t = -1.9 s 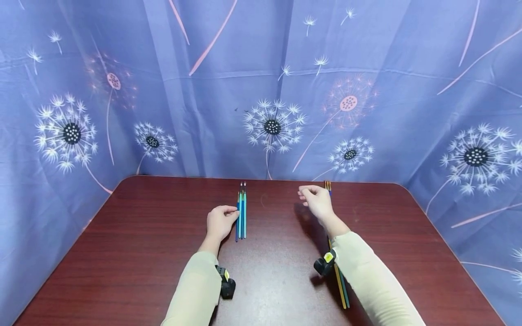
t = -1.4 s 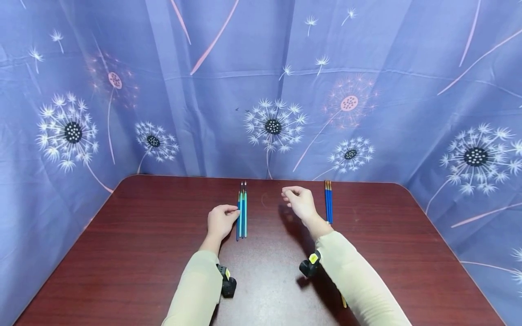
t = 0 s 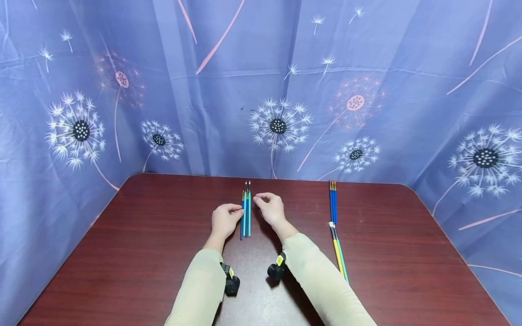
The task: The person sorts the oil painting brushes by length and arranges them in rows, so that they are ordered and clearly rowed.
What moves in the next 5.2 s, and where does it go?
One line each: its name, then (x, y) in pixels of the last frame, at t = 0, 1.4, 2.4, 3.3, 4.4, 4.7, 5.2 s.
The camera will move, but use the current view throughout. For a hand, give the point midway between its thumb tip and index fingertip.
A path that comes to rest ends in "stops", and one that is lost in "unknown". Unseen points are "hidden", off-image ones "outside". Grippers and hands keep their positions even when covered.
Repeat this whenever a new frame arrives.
long teal paintbrush: (250, 209) (255, 208) (258, 204) (261, 199) (275, 198) (283, 199) (296, 202)
right hand: (257, 197) (255, 202) (260, 201) (264, 198) (278, 200) (286, 200) (298, 200)

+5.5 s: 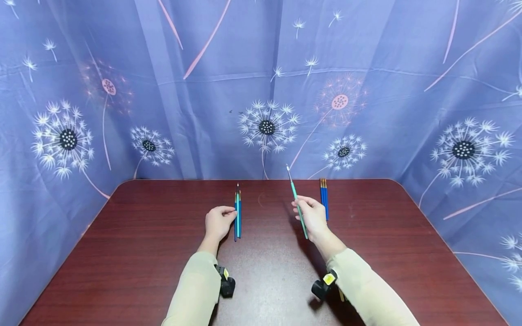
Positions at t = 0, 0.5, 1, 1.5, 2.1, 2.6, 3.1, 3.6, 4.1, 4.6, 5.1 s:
long teal paintbrush: (297, 201) (310, 203) (325, 208) (334, 214) (344, 221) (345, 233) (343, 244) (340, 253) (340, 256) stops
right hand: (298, 199) (311, 201) (324, 204) (335, 209) (342, 215) (344, 226) (344, 236) (341, 246) (340, 248) (340, 243) (335, 229)

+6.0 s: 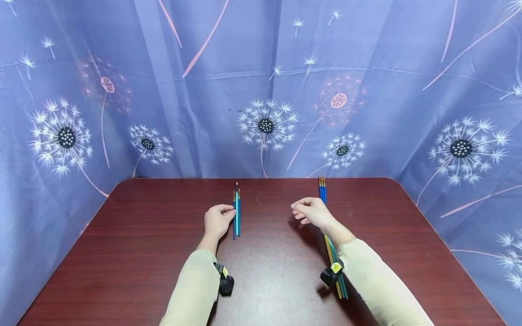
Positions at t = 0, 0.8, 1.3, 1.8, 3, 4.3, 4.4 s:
short blue paintbrush: (240, 213) (240, 213) (240, 213) (240, 213) (239, 212) (250, 203) (252, 204)
right hand: (296, 206) (270, 199) (258, 196) (250, 197) (242, 201) (249, 200) (251, 199)

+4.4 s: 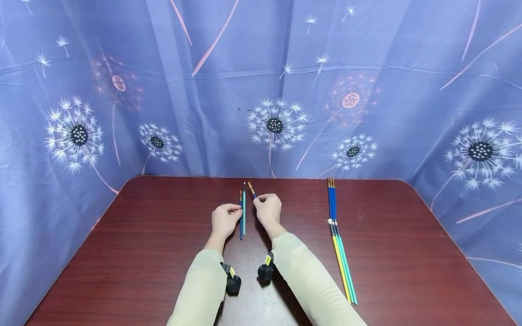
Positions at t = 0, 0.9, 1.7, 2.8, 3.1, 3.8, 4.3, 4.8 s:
short blue paintbrush: (259, 204) (282, 195) (314, 193) (332, 193) (329, 194) (327, 200) stops
right hand: (258, 199) (283, 190) (315, 184) (334, 185) (333, 188) (333, 190) (330, 188) (315, 188)

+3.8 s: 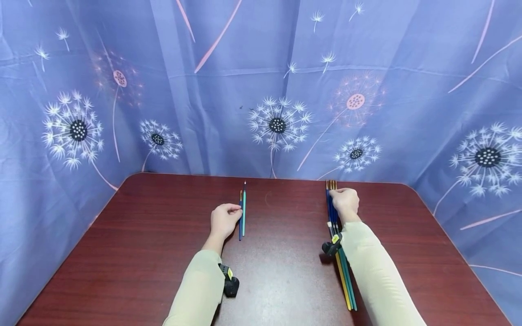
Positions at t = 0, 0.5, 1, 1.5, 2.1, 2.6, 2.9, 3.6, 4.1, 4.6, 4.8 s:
right hand: (335, 192) (332, 190) (317, 190) (301, 192) (280, 194) (265, 197) (259, 197) (249, 199) (246, 200) (249, 201) (250, 202)

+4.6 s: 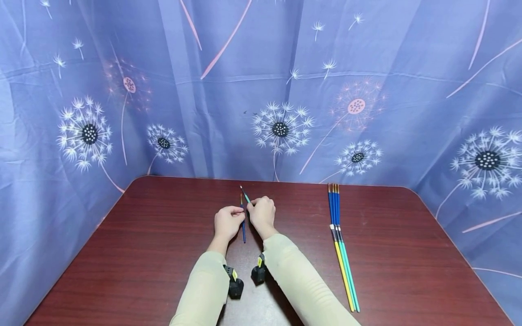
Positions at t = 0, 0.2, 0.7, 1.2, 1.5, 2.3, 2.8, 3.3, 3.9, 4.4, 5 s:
long teal paintbrush: (254, 209) (254, 209) (255, 207) (263, 205) (266, 205) (281, 206) (298, 209) (316, 212) (334, 217) (343, 225) (351, 237)
right hand: (252, 203) (253, 204) (256, 203) (263, 201) (266, 200) (281, 201) (297, 201) (317, 204) (335, 208) (344, 216) (354, 229)

